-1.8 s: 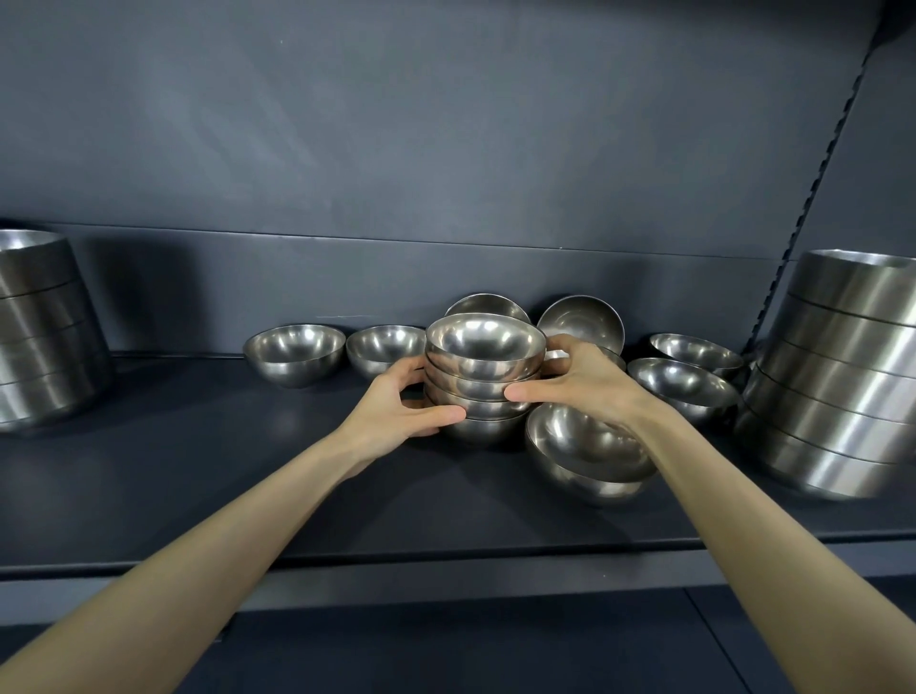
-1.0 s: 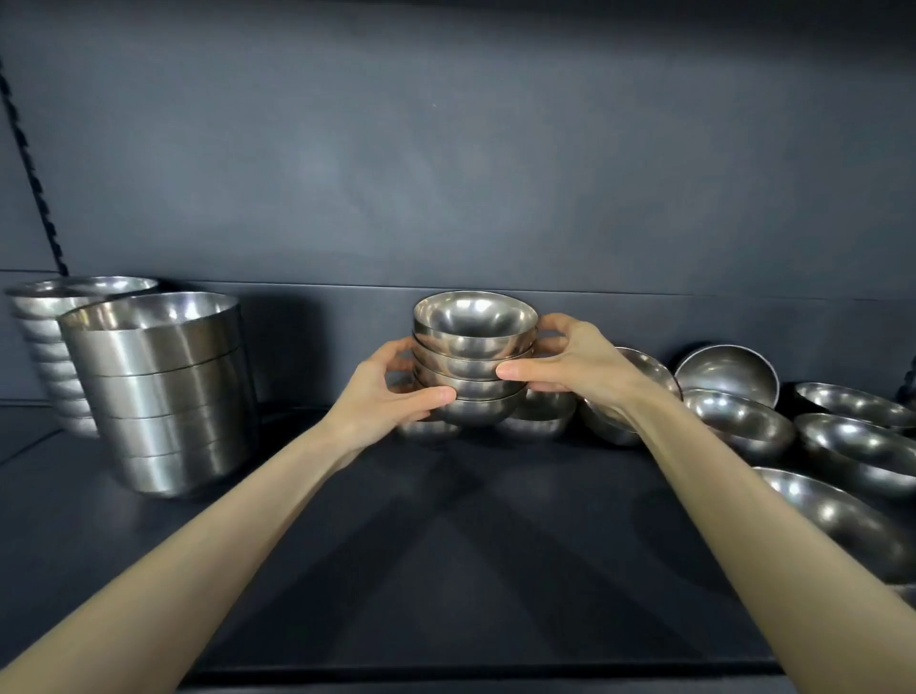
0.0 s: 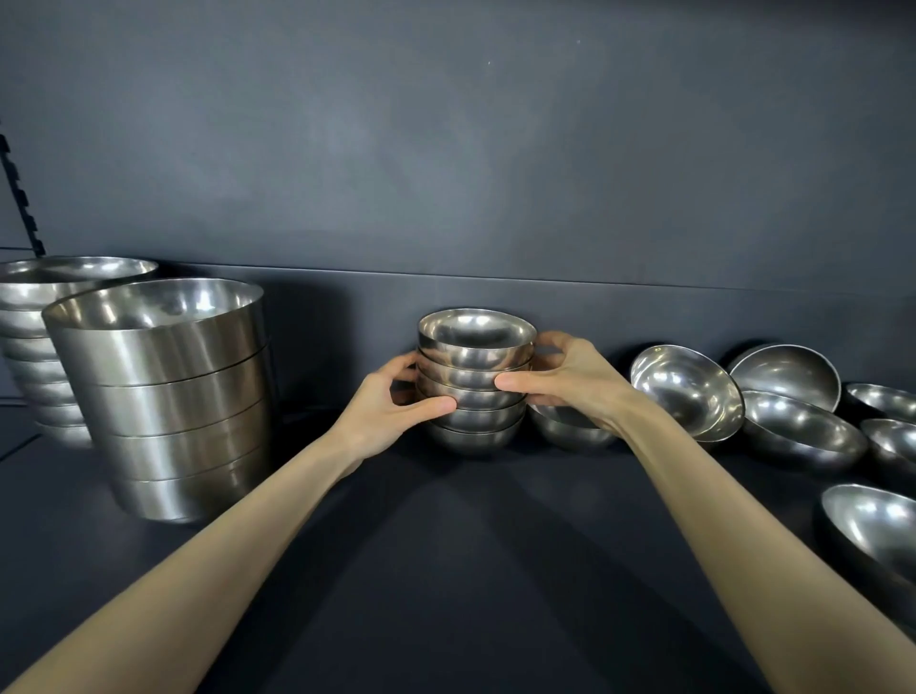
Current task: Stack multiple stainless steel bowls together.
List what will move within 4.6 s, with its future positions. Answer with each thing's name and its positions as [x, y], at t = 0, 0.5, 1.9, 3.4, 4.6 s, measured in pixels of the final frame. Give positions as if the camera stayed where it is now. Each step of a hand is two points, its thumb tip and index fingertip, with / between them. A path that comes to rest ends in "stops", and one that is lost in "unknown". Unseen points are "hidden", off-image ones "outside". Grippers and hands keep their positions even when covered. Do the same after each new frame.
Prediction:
stack of four small steel bowls: [475, 368] [472, 368] [555, 326] [584, 354] [586, 354]
small round steel bowl: [474, 435] [474, 435] [544, 397] [575, 418] [576, 419]
left hand: [453, 403]/[442, 360] [454, 413]/[440, 363] [540, 399]/[514, 345] [565, 424]/[541, 366] [566, 415]/[544, 358]
right hand: [494, 382]/[512, 346] [490, 392]/[510, 350] [579, 356]/[600, 311] [614, 385]/[622, 339] [604, 383]/[627, 342]

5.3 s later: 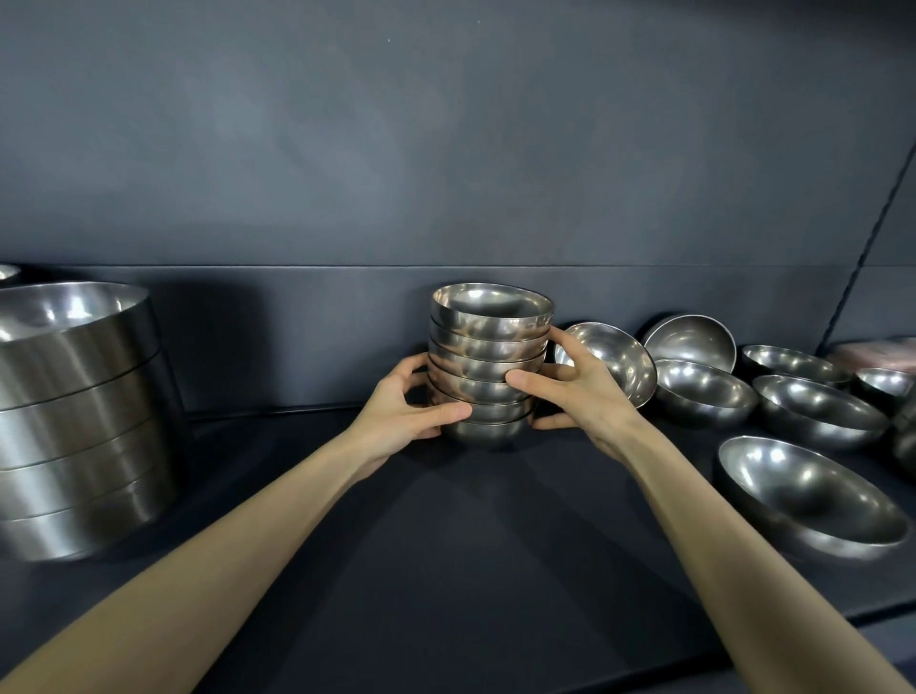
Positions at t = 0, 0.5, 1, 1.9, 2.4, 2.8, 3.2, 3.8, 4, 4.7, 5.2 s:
stack of four small steel bowls: [488, 342] [542, 308] [820, 341] [848, 394] [845, 395] [838, 395] [851, 398] [701, 395] [572, 379] [364, 328] [359, 325]
small round steel bowl: [485, 409] [534, 390] [817, 451] [845, 487] [842, 488] [836, 489] [847, 493] [705, 493] [575, 470] [370, 401] [366, 395]
small round steel bowl: [485, 429] [565, 430] outside outside outside outside outside [757, 538] [602, 508] [373, 421] [368, 414]
small round steel bowl: [809, 497] [809, 497] [809, 497] [809, 497] [809, 497] [812, 537] [823, 542] [693, 544] [569, 519] [375, 442] [370, 433]
left hand: [470, 408]/[445, 355] [533, 394]/[495, 321] [864, 472]/[797, 384] [900, 500]/[851, 430] [905, 499]/[853, 426] [894, 501]/[841, 430] [897, 500]/[850, 427] [773, 522]/[682, 431] [610, 494]/[539, 412] [354, 405]/[327, 349] [352, 394]/[316, 341]
right hand: [507, 377]/[531, 323] [580, 351]/[599, 286] outside/[897, 320] outside/[887, 364] outside/[886, 367] outside/[887, 363] outside/[903, 366] [799, 458]/[751, 358] [646, 436]/[622, 344] [390, 360]/[410, 299] [383, 354]/[405, 295]

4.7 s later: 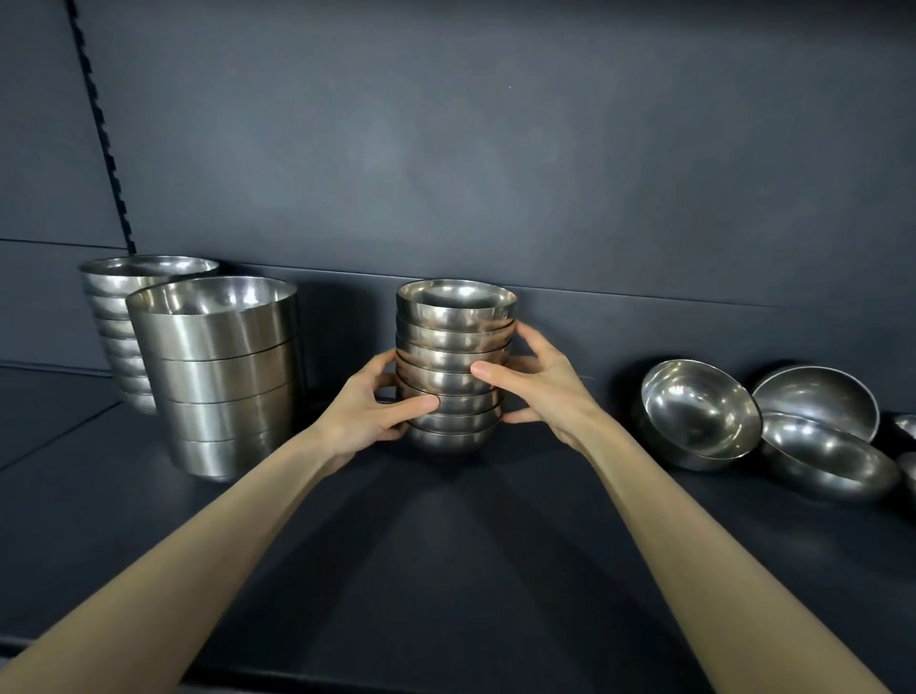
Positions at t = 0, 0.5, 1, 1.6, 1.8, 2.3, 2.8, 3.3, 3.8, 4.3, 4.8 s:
stack of five large steel bowls: outside outside outside outside outside outside outside outside outside [663, 427] [546, 405]
left hand: [434, 402]/[419, 351] [434, 393]/[412, 342] [423, 387]/[392, 321] [853, 621]/[849, 434] outside outside outside outside outside [718, 466]/[619, 332] [567, 429]/[502, 320]
right hand: [471, 367]/[498, 316] [466, 361]/[494, 311] [509, 372]/[544, 310] outside outside outside outside outside outside [673, 570]/[687, 436] [539, 520]/[577, 410]

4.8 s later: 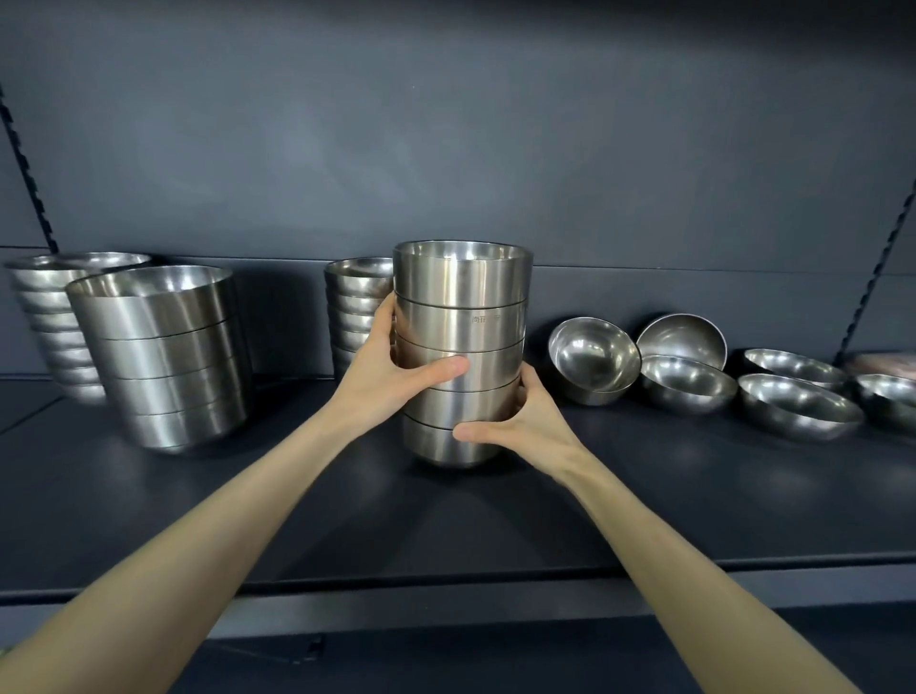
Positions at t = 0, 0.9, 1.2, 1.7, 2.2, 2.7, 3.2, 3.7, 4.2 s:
large straight-sided steel bowl: [593, 361] [593, 361] [593, 361] [593, 361] [593, 361] [595, 359] [606, 345] [689, 368] [537, 523]
left hand: [468, 363]/[418, 286] [473, 366]/[425, 304] [455, 401]/[411, 363] [633, 440]/[605, 382] [603, 414]/[569, 354] [595, 405]/[529, 342] [601, 392]/[557, 334] [709, 414]/[627, 339] [562, 663]/[430, 510]
right hand: [455, 439]/[489, 359] [464, 438]/[497, 363] [553, 446]/[560, 379] [731, 439]/[718, 373] [677, 394]/[677, 346] [628, 391]/[626, 336] [637, 376]/[642, 317] [736, 375]/[743, 327] [607, 506]/[606, 450]

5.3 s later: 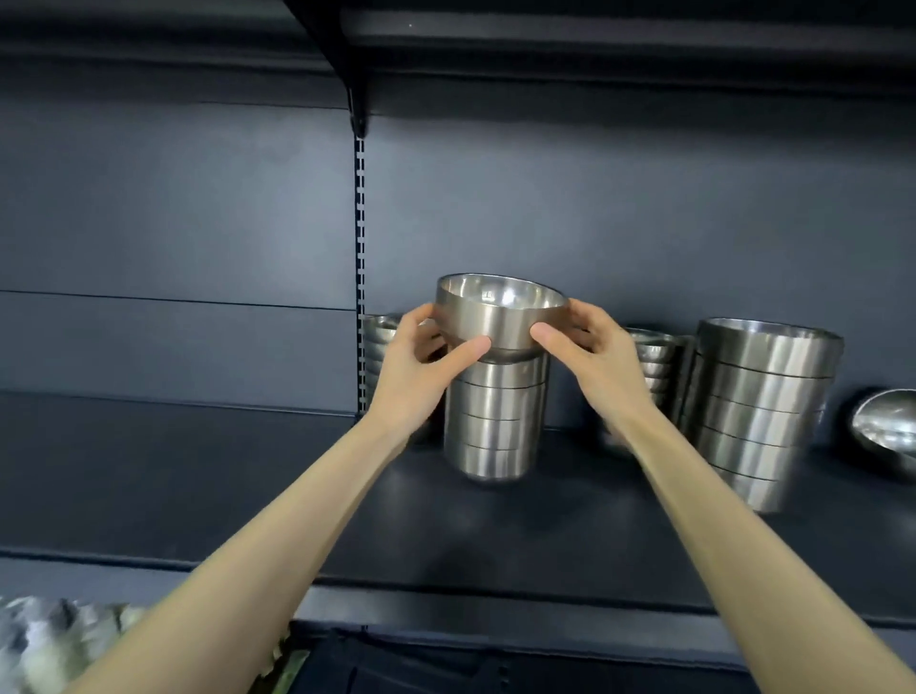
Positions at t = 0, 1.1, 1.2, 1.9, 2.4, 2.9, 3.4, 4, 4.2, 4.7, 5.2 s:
small round steel bowl: [887, 426] [887, 426] [887, 426] [887, 426] [887, 426] [887, 426] [887, 426] [887, 426] [898, 414] outside outside
left hand: [485, 340]/[454, 303] [475, 347]/[463, 324] [477, 346]/[468, 327] [577, 314]/[572, 251] outside outside outside/[915, 409] [876, 412]/[832, 397] [866, 409]/[848, 400] [892, 371]/[889, 356] outside
right hand: [531, 326]/[545, 297] [511, 332]/[538, 317] [508, 330]/[535, 316] [708, 330]/[733, 270] outside outside outside outside outside outside outside

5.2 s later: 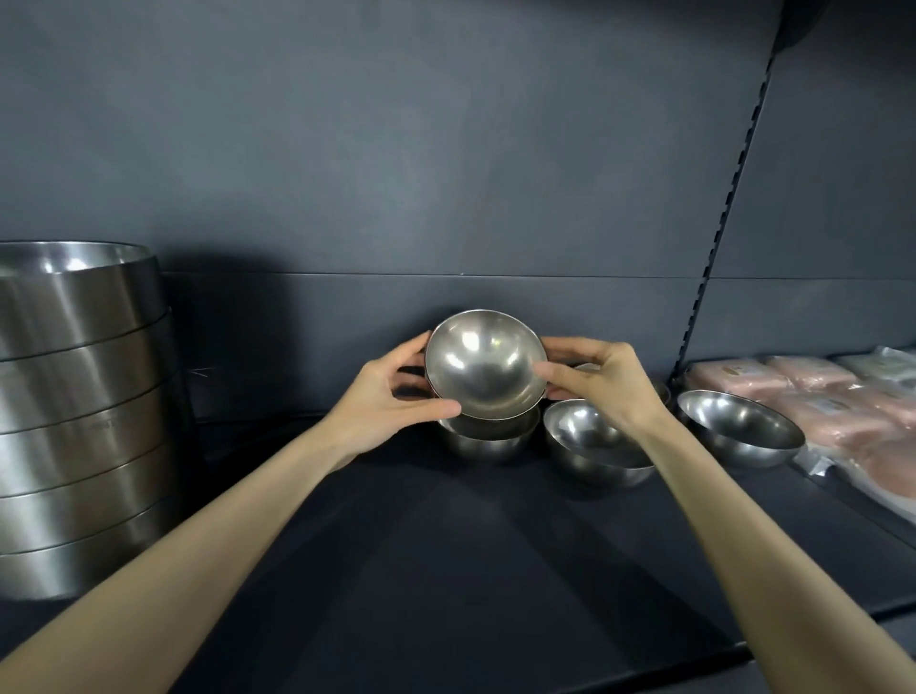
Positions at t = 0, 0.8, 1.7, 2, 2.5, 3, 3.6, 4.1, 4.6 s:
small round steel bowl: [485, 363] [482, 396] [555, 358] [617, 386] [620, 406] [618, 407] [625, 400] [658, 326] [633, 336]
small round steel bowl: [490, 434] [490, 434] [547, 406] [604, 431] [605, 446] [606, 447] [608, 442] [641, 363] [624, 373]
small round steel bowl: [597, 442] [597, 442] [597, 442] [597, 442] [597, 442] [597, 442] [606, 468] [636, 389] [621, 394]
left hand: [457, 405]/[447, 327] [461, 438]/[444, 382] [531, 403]/[505, 331] [588, 429]/[568, 364] [588, 447]/[568, 379] [588, 447]/[574, 383] [589, 461]/[578, 410] [623, 378]/[611, 336] [605, 382]/[596, 344]
right hand: [533, 368]/[530, 342] [519, 424]/[514, 392] [599, 404]/[602, 353] [658, 430]/[664, 384] [657, 447]/[660, 402] [655, 443]/[659, 398] [652, 459]/[665, 413] [678, 375]/[695, 346] [654, 381]/[671, 354]

